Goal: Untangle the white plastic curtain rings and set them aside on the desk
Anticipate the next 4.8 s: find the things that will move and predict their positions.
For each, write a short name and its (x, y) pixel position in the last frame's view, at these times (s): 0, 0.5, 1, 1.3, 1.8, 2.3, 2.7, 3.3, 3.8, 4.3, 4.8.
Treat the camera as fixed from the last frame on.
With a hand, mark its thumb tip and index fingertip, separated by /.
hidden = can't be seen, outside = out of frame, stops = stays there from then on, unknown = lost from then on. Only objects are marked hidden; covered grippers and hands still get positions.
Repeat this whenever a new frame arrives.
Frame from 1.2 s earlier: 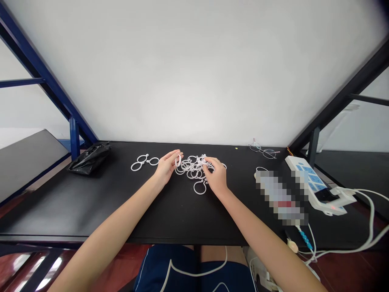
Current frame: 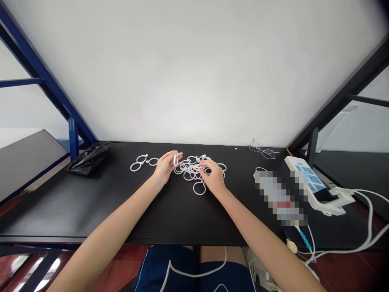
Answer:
white plastic curtain ring: (176, 160) (177, 162) (184, 166) (187, 170) (188, 173) (187, 171) (187, 171) (192, 169) stops
left hand: (177, 153)/(176, 152) (180, 153)/(174, 157) (189, 161)/(181, 163) (191, 164)/(183, 165) (193, 166)/(188, 168) (193, 164)/(195, 161) (194, 165)/(198, 163) (194, 164)/(198, 166) (191, 164)/(193, 167) (192, 166)/(190, 168) (192, 165)/(194, 169)
right hand: (203, 169)/(199, 167) (205, 168)/(199, 167) (197, 170)/(193, 168) (191, 175)/(187, 170) (195, 172)/(192, 174) (193, 171)/(194, 170) (192, 172)/(192, 169) (195, 169)/(195, 168) (194, 170)/(195, 174) (197, 168)/(199, 180) (196, 170)/(195, 180)

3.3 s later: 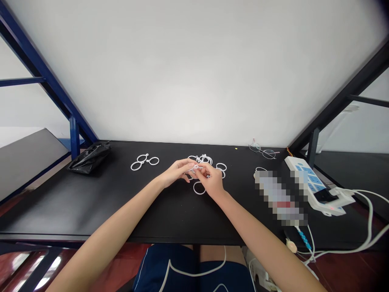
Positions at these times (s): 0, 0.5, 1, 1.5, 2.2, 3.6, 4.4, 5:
white plastic curtain ring: (193, 169) (191, 168) (192, 170) (190, 172) (191, 172) (187, 177) (170, 159) (159, 158)
left hand: (195, 164)/(199, 166) (192, 164)/(194, 167) (192, 166)/(191, 167) (193, 164)/(194, 168) (191, 165)/(190, 175) (190, 172)/(189, 180) (164, 150)/(174, 159) (157, 156)/(166, 155)
right hand: (196, 169)/(196, 168) (194, 170)/(196, 174) (198, 168)/(200, 179) (196, 170)/(196, 180) (198, 170)/(198, 180) (197, 178)/(194, 187) (211, 163)/(204, 162) (198, 171)/(197, 169)

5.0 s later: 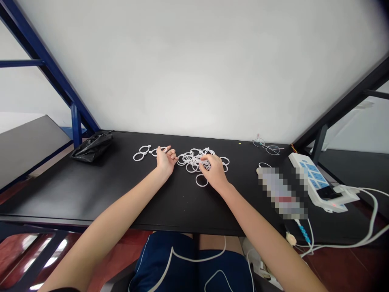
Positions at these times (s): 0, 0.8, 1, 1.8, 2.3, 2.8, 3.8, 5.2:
white plastic curtain ring: (163, 149) (155, 151) (156, 151) (145, 161) stops
white plastic curtain ring: hidden hidden hidden hidden (209, 159) (199, 157) (197, 179) (196, 175)
left hand: (160, 147)/(169, 147) (153, 146)/(162, 146) (153, 147)/(162, 146) (156, 146)/(162, 146) (188, 146)/(188, 147) (204, 166)/(202, 153) (199, 163)/(198, 162) (191, 154)/(192, 153)
right hand: (202, 164)/(201, 162) (206, 165)/(201, 164) (206, 165)/(201, 164) (206, 165)/(201, 163) (207, 161)/(204, 159) (200, 163)/(197, 161) (202, 165)/(198, 161) (196, 173)/(192, 175)

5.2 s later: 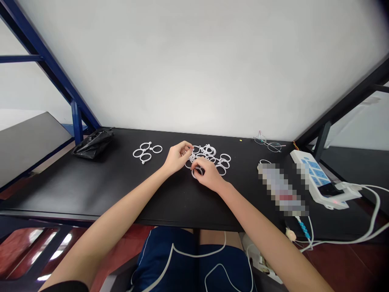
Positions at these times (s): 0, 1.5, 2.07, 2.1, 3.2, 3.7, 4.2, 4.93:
white plastic curtain ring: (197, 172) (198, 157) (198, 156) (197, 155) (162, 145) (158, 148) stops
white plastic curtain ring: (202, 178) (202, 178) (202, 178) (202, 178) (202, 178) (193, 173) (192, 175) (200, 158)
left hand: (192, 151)/(192, 150) (201, 160)/(204, 150) (201, 162)/(204, 155) (201, 162)/(204, 155) (165, 146)/(163, 145) (163, 149)/(159, 149) (182, 146)/(183, 148) (201, 164)/(202, 156)
right hand: (197, 170)/(193, 171) (202, 158)/(199, 156) (203, 159)/(200, 160) (203, 159)/(200, 159) (201, 159)/(199, 160) (191, 172)/(191, 171) (195, 174)/(193, 171) (205, 156)/(203, 156)

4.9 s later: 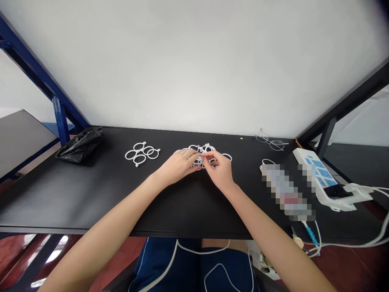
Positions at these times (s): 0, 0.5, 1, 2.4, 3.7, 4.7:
white plastic curtain ring: (199, 160) (199, 159) (197, 158) (195, 162) (156, 149) (152, 151)
left hand: (200, 167)/(202, 158) (200, 163)/(200, 155) (196, 158)/(200, 150) (191, 155)/(194, 163) (164, 147)/(160, 148) (176, 155)/(177, 155)
right hand: (205, 158)/(202, 157) (205, 156)/(201, 153) (204, 157)/(198, 156) (199, 164)/(203, 174) (197, 164)/(201, 171) (195, 165)/(200, 173)

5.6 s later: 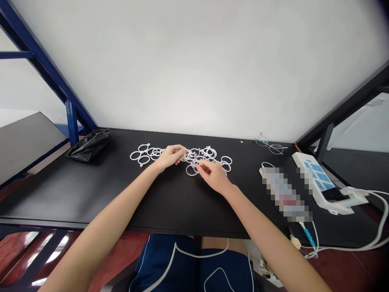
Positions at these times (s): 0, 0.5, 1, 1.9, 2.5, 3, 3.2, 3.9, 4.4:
white plastic curtain ring: (184, 155) (183, 158) (187, 158) (190, 155) (192, 156) (187, 159) (186, 159) (187, 158) (191, 160)
tangled bunch of white curtain rings: (200, 158) (200, 158) (200, 161) (201, 165) stops
left hand: (188, 150)/(187, 153) (188, 148)/(190, 154) (191, 151)/(194, 159) (191, 152)/(194, 158) (193, 154)/(197, 159) (190, 149)/(182, 159) (190, 149)/(180, 158) (190, 150)/(185, 159) (193, 154)/(193, 157)
right hand: (197, 166)/(200, 174) (197, 166)/(200, 174) (199, 165)/(198, 157) (206, 157)/(208, 157) (208, 154)/(213, 155) (208, 156)/(211, 157) (209, 156)/(210, 157) (212, 154)/(213, 155) (204, 157)/(205, 156)

